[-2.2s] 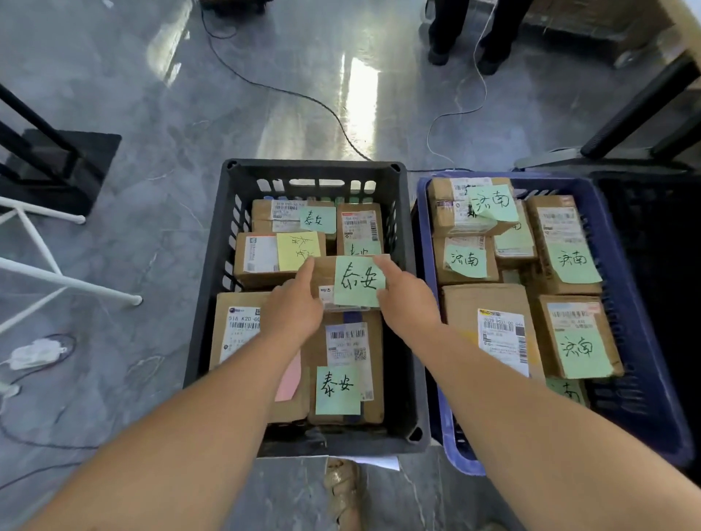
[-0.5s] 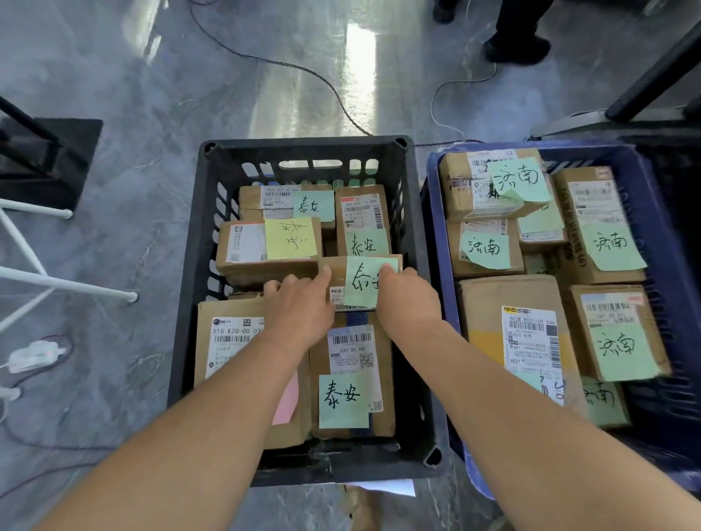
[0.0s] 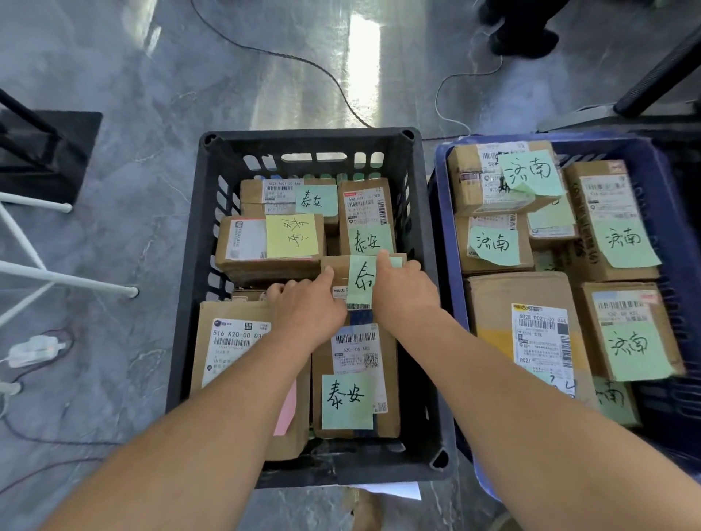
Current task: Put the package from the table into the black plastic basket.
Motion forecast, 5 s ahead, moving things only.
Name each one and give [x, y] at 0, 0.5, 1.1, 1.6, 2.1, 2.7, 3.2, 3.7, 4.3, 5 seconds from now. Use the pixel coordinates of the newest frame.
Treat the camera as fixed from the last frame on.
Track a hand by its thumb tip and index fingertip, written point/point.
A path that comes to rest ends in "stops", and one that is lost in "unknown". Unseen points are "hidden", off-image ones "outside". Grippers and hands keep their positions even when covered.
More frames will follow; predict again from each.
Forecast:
small cardboard box with green note: [361, 281] [359, 289] [365, 290] [368, 290] [357, 287] [335, 256] [355, 300] [364, 346] [362, 363] [366, 272]
left hand: [335, 289]/[327, 256] [338, 303]/[328, 268] [345, 315]/[339, 255] [334, 318]/[352, 250] [320, 296]/[312, 252] [306, 283]/[284, 233] [328, 296]/[329, 257] [329, 360]/[334, 292] [327, 354]/[333, 314] [338, 263]/[327, 230]
right hand: [381, 295]/[386, 248] [381, 296]/[380, 264] [379, 295]/[379, 266] [377, 302]/[377, 268] [380, 302]/[374, 252] [356, 276]/[349, 214] [362, 314]/[376, 267] [376, 358]/[383, 307] [380, 361]/[414, 313] [400, 255]/[410, 226]

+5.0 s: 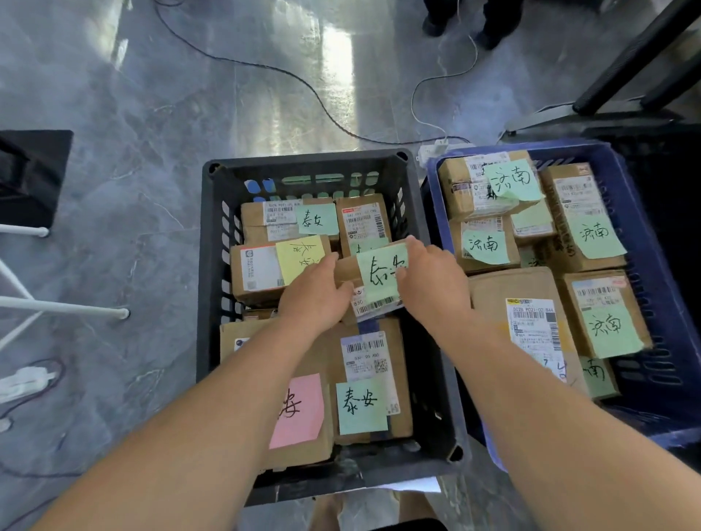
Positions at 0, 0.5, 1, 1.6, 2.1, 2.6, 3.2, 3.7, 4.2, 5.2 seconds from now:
small cardboard box with green note: [375, 281] [376, 320] [366, 372] [369, 371] [369, 371] [369, 371] [370, 370] [383, 344] [292, 268] [286, 288]
cardboard box with yellow note: [279, 266] [279, 266] [279, 266] [288, 265] [287, 198] stops
left hand: [349, 275]/[335, 244] [348, 317]/[336, 280] [338, 342]/[319, 298] [268, 288]/[266, 230] [269, 225]/[262, 157] [273, 232]/[254, 176] [338, 380]/[322, 361] [353, 366]/[344, 347] [256, 284]/[265, 272] [291, 212]/[277, 147]
right hand: [406, 264]/[412, 236] [404, 306]/[420, 270] [384, 336]/[401, 305] [326, 278]/[329, 280] [332, 205]/[331, 201] [343, 237]/[345, 223] [394, 376]/[414, 330] [421, 354]/[436, 297] [329, 272]/[334, 235] [388, 196]/[401, 167]

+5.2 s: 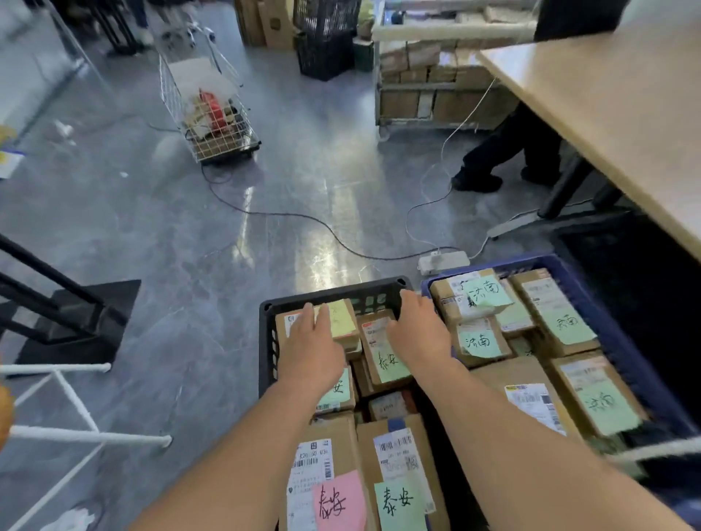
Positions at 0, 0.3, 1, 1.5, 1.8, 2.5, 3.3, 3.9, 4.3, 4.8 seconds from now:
left hand: [332, 336]/[320, 295] [426, 287]/[421, 226] outside unknown
right hand: [395, 317]/[401, 297] [508, 295]/[510, 266] outside unknown

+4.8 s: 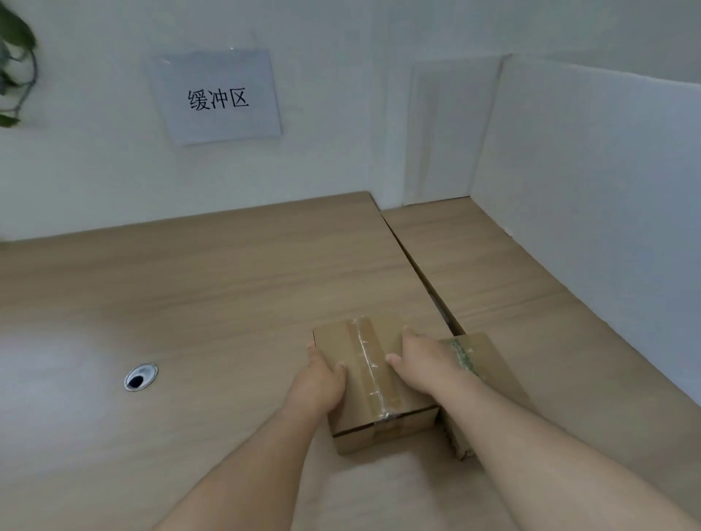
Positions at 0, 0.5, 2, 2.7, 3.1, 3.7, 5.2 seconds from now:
square cardboard box with clear tape and green note: [372, 378] [307, 377] outside hidden hidden hidden hidden
left hand: [338, 362]/[312, 348] [257, 322]/[243, 346] outside unknown
right hand: [388, 352]/[405, 334] [328, 320]/[348, 311] outside/[262, 486] outside unknown

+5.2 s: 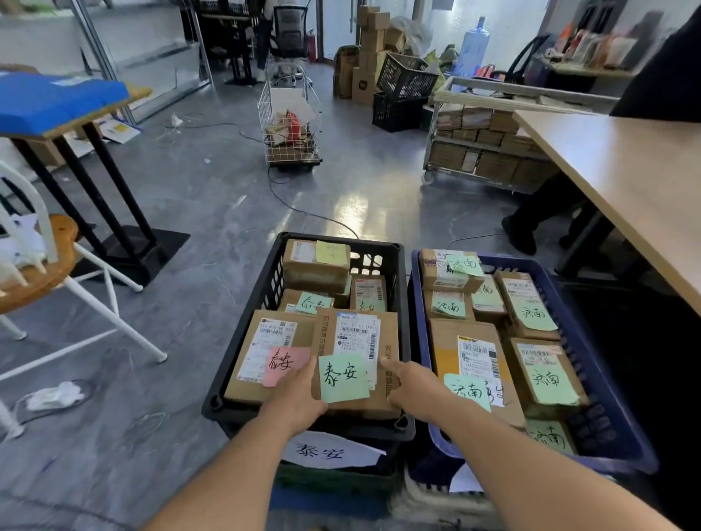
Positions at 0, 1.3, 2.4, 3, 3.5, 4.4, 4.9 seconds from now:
square cardboard box with clear tape and green note: [355, 359] [363, 373] stops
left hand: [326, 403]/[327, 347] [634, 343]/[598, 254] unknown
right hand: [398, 389]/[382, 353] [687, 327]/[679, 262] unknown

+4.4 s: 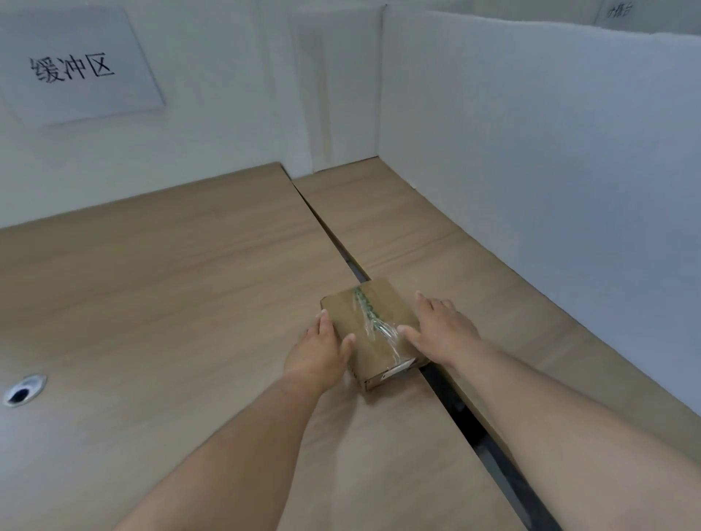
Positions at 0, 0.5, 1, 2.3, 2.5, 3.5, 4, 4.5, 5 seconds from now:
cardboard box with green-printed tape and green note: [375, 332] [363, 331] [321, 401] outside hidden hidden hidden hidden hidden
left hand: [350, 331]/[322, 307] [331, 341]/[324, 314] [259, 371]/[257, 396] unknown
right hand: [398, 323]/[419, 288] [376, 336]/[389, 303] [344, 353]/[370, 349] unknown

